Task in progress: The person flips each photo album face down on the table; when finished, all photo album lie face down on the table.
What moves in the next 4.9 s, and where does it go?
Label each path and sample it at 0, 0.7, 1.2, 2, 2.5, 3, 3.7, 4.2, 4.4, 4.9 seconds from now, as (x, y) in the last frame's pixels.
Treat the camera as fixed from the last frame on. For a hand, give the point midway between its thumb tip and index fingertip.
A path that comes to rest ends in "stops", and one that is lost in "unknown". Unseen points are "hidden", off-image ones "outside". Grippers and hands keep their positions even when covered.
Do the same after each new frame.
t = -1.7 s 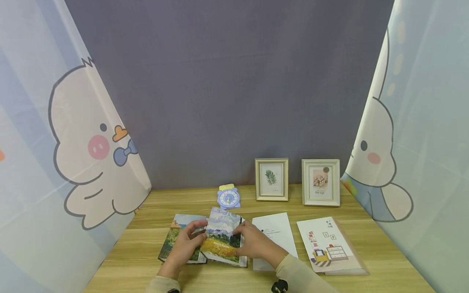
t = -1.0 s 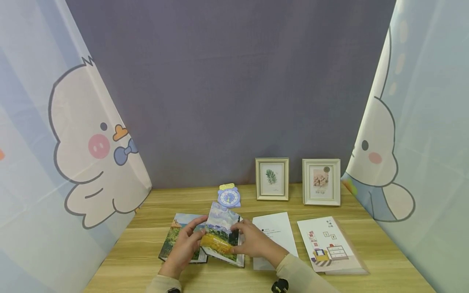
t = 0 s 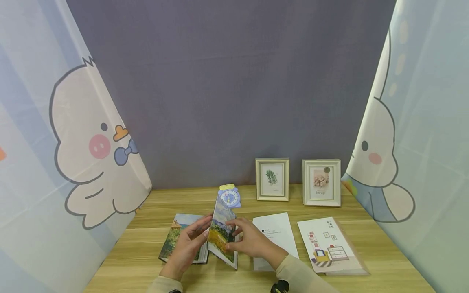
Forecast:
photo album with wheat field painting cover: (222, 232) (220, 232) (224, 233) (233, 233) (234, 234) (232, 234) (230, 237) (228, 238) stops
left hand: (207, 229) (209, 229) (216, 235) (223, 246) (226, 251) (223, 253) (223, 254) (221, 256) stops
right hand: (222, 240) (223, 234) (229, 225) (241, 227) (245, 230) (247, 234) (250, 237) (248, 240) (246, 243) (245, 247)

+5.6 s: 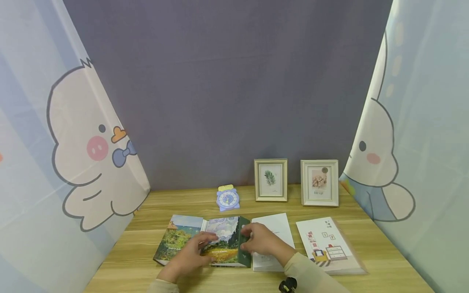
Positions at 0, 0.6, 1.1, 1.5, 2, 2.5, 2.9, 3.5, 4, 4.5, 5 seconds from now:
left hand: (216, 253) (191, 235) (169, 233) (159, 232) (158, 234) (161, 239) (161, 241) (160, 234) (159, 232) (160, 230) (164, 229)
right hand: (239, 246) (225, 242) (212, 245) (204, 245) (194, 248) (186, 254) (186, 257) (186, 256) (185, 254) (183, 253) (181, 243)

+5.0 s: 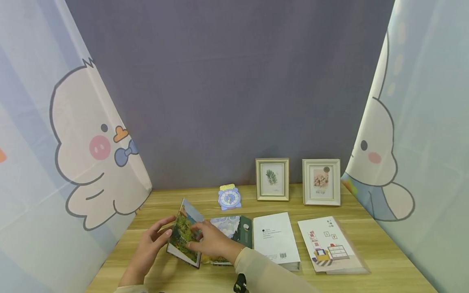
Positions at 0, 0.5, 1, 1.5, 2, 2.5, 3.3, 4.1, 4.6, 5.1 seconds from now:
left hand: (166, 228) (169, 228) (171, 229) (173, 230) (178, 237) (179, 241) (180, 244) (181, 246) (177, 246) unknown
right hand: (183, 243) (183, 234) (185, 230) (187, 228) (192, 230) (195, 235) (200, 238) (200, 244) (194, 250) (194, 249)

